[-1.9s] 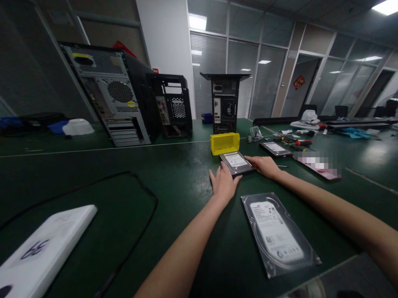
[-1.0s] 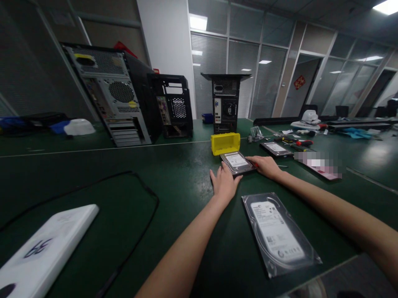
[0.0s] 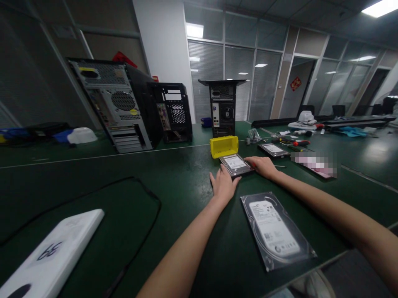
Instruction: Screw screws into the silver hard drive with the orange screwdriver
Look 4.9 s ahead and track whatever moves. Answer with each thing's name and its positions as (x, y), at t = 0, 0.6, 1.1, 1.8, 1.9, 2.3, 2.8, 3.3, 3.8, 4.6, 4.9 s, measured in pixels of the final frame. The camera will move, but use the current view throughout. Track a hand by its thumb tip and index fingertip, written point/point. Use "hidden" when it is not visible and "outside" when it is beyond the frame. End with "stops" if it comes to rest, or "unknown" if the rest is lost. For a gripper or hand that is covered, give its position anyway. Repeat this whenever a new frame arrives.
orange and black screwdriver: (272, 166) (272, 166) (272, 166) (272, 166) (272, 166) (272, 164) (263, 131) (248, 140) (251, 138) (259, 159) (259, 160)
right hand: (252, 166)/(244, 160) (253, 166)/(244, 160) (252, 166)/(244, 160) (253, 166)/(245, 159) (253, 166)/(245, 159) (253, 165)/(245, 159) (259, 123)/(256, 120) (248, 125)/(244, 121) (252, 123)/(248, 120) (248, 162)/(248, 160) (248, 160)/(248, 161)

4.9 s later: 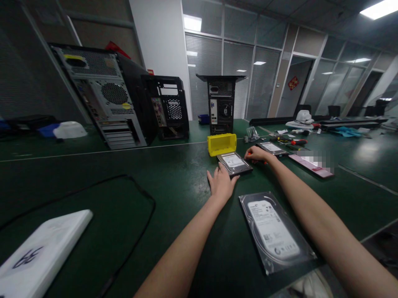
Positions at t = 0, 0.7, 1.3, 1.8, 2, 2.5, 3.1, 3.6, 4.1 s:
right hand: (246, 159)/(246, 160) (244, 158)/(245, 156) (252, 165)/(249, 163) (253, 167)/(253, 167) stops

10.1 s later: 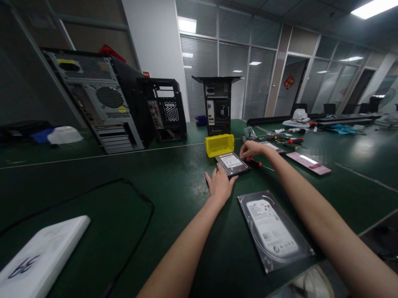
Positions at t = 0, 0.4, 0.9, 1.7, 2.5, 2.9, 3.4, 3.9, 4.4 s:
orange and black screwdriver: (259, 164) (259, 164) (259, 164) (259, 164) (258, 157) (246, 135) (244, 138) stops
right hand: (244, 158)/(242, 159) (244, 158)/(243, 160) (244, 158)/(243, 160) (244, 158)/(243, 159) (253, 155)/(248, 148) (247, 131)/(247, 117) (244, 133)/(244, 121) (244, 134)/(244, 121) (243, 135)/(244, 124)

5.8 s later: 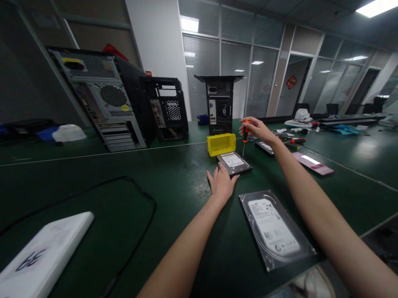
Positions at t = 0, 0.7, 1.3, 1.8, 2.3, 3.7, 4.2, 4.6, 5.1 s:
right hand: (244, 125)/(241, 122) (243, 125)/(245, 124) (243, 123)/(246, 125) (248, 121)/(246, 122) (246, 123)/(245, 121) (247, 124)/(251, 126) (246, 125)/(249, 126) (246, 125)/(249, 126) (242, 125)/(246, 126)

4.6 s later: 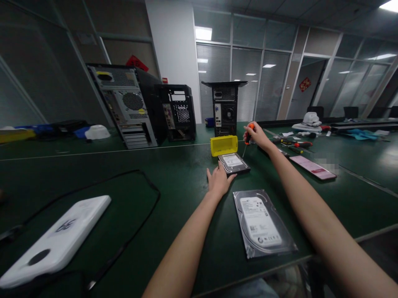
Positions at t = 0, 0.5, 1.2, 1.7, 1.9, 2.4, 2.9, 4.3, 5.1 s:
right hand: (244, 127)/(248, 128) (240, 128)/(244, 128) (240, 128)/(245, 128) (243, 128)/(248, 128) (243, 128)/(246, 126) (241, 129)/(243, 123) (235, 131)/(241, 128) (238, 128)/(243, 127) (237, 128)/(237, 123)

